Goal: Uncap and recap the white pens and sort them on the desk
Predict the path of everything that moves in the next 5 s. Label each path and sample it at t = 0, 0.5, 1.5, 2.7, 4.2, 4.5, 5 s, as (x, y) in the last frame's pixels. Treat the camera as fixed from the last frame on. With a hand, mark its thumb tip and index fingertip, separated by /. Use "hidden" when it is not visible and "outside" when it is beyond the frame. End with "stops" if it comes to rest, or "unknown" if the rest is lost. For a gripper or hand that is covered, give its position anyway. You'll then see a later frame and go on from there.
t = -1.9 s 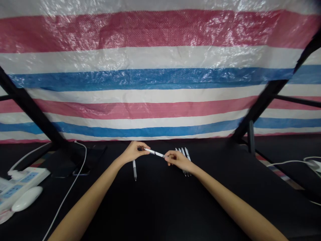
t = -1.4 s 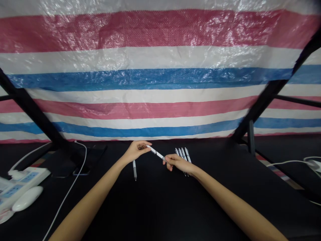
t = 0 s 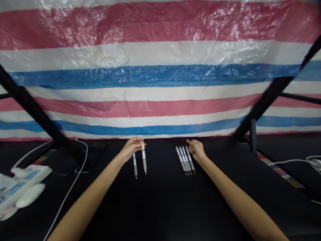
white pen with gray grip: (144, 157) (143, 157) (135, 165) (142, 163) (145, 167) stops
white pen with gray grip: (181, 160) (181, 160) (181, 160) (180, 161) (170, 160) (166, 159) (164, 156)
left hand: (144, 142)/(144, 140) (144, 141)/(144, 139) (143, 150)/(143, 148) (145, 155)/(146, 148) (158, 158)/(161, 154) (157, 157)/(159, 157) (155, 152)/(158, 151)
right hand: (186, 139)/(197, 145) (184, 141)/(195, 145) (176, 157)/(182, 158) (176, 159)/(182, 160) (170, 164)/(173, 164) (169, 163)/(172, 163) (170, 160)/(171, 160)

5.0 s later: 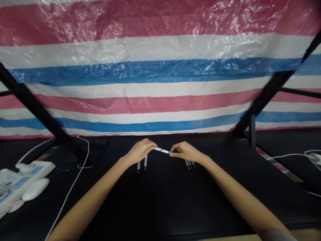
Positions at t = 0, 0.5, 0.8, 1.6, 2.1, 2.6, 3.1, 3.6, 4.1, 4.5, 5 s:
left hand: (155, 147)/(159, 147) (153, 145)/(156, 146) (152, 143)/(154, 144) (151, 143)/(153, 144) (154, 149)/(153, 148) (153, 149)/(153, 149) (153, 149)/(152, 150) (153, 152)/(153, 150) (153, 151)/(152, 154) stops
right hand: (170, 155)/(172, 155) (171, 155)/(172, 152) (171, 150)/(173, 153) (171, 150)/(173, 150) (172, 149)/(175, 150) (172, 149)/(175, 150) (173, 150)/(175, 150) (173, 152)/(175, 152) (174, 153)/(177, 153) (179, 152)/(181, 151) (183, 152)/(186, 149)

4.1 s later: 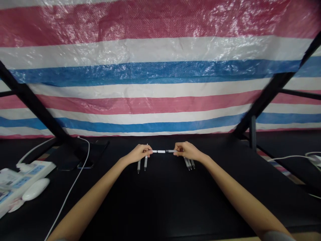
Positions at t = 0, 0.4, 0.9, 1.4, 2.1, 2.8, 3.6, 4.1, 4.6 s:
right hand: (174, 153)/(177, 154) (179, 153)/(182, 152) (183, 153)/(186, 150) (182, 153)/(185, 151) (173, 154)/(175, 154) (174, 157)/(175, 154) (172, 153)/(173, 156) (172, 158)/(172, 154) (172, 152)/(173, 154)

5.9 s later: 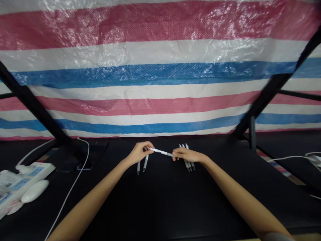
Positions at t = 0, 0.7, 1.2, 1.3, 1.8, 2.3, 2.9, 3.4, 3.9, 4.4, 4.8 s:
white pen with gray grip: (161, 152) (162, 151) (161, 153) (159, 153) (149, 152) (147, 155) (147, 153) (147, 155) stops
left hand: (154, 151)/(154, 150) (154, 145)/(154, 141) (155, 143)/(154, 137) (153, 142)/(153, 137) (145, 138)/(147, 136) (147, 140)/(149, 138) (146, 140)/(148, 136) (146, 140)/(149, 138) (145, 139)/(148, 137) (146, 140)/(149, 138) (149, 141)/(152, 138)
right hand: (172, 154)/(173, 162) (170, 156)/(173, 163) (166, 162)/(169, 167) (166, 160)/(168, 165) (185, 136)/(185, 142) (190, 134)/(188, 141) (190, 135)/(189, 141) (190, 135)/(188, 141) (189, 135)/(188, 141) (189, 135)/(188, 141) (187, 136)/(186, 143)

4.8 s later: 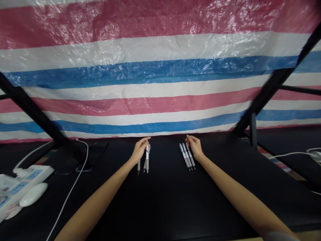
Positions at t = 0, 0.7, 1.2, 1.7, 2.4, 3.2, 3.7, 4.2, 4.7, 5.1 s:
white pen with gray grip: (147, 157) (152, 162) stops
white pen with gray grip: (184, 156) (184, 156) (184, 156) (184, 156) (181, 146) (164, 149) stops
left hand: (149, 141)/(151, 138) (153, 148)/(157, 146) (153, 149)/(156, 147) (153, 148)/(156, 148) (153, 148)/(154, 148) (159, 150)/(159, 150) (158, 149)/(155, 153) (157, 147)/(154, 153) stops
right hand: (187, 135)/(186, 142) (178, 142)/(180, 147) (178, 145)/(184, 149) (180, 155)/(186, 154) (179, 145)/(183, 148) (171, 148)/(167, 148) (171, 151)/(167, 149) (172, 152)/(171, 152) stops

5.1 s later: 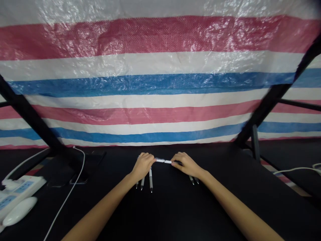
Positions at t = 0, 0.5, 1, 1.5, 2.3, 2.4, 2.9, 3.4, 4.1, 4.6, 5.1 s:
left hand: (156, 158)/(153, 164) (156, 158)/(153, 165) (161, 165)/(159, 158) (160, 162)/(160, 161) (160, 165)/(160, 163) (160, 164)/(159, 164) (156, 161)/(157, 162) (152, 159)/(153, 160) (153, 159)/(154, 160) (154, 159)/(155, 160) (158, 163)/(159, 162)

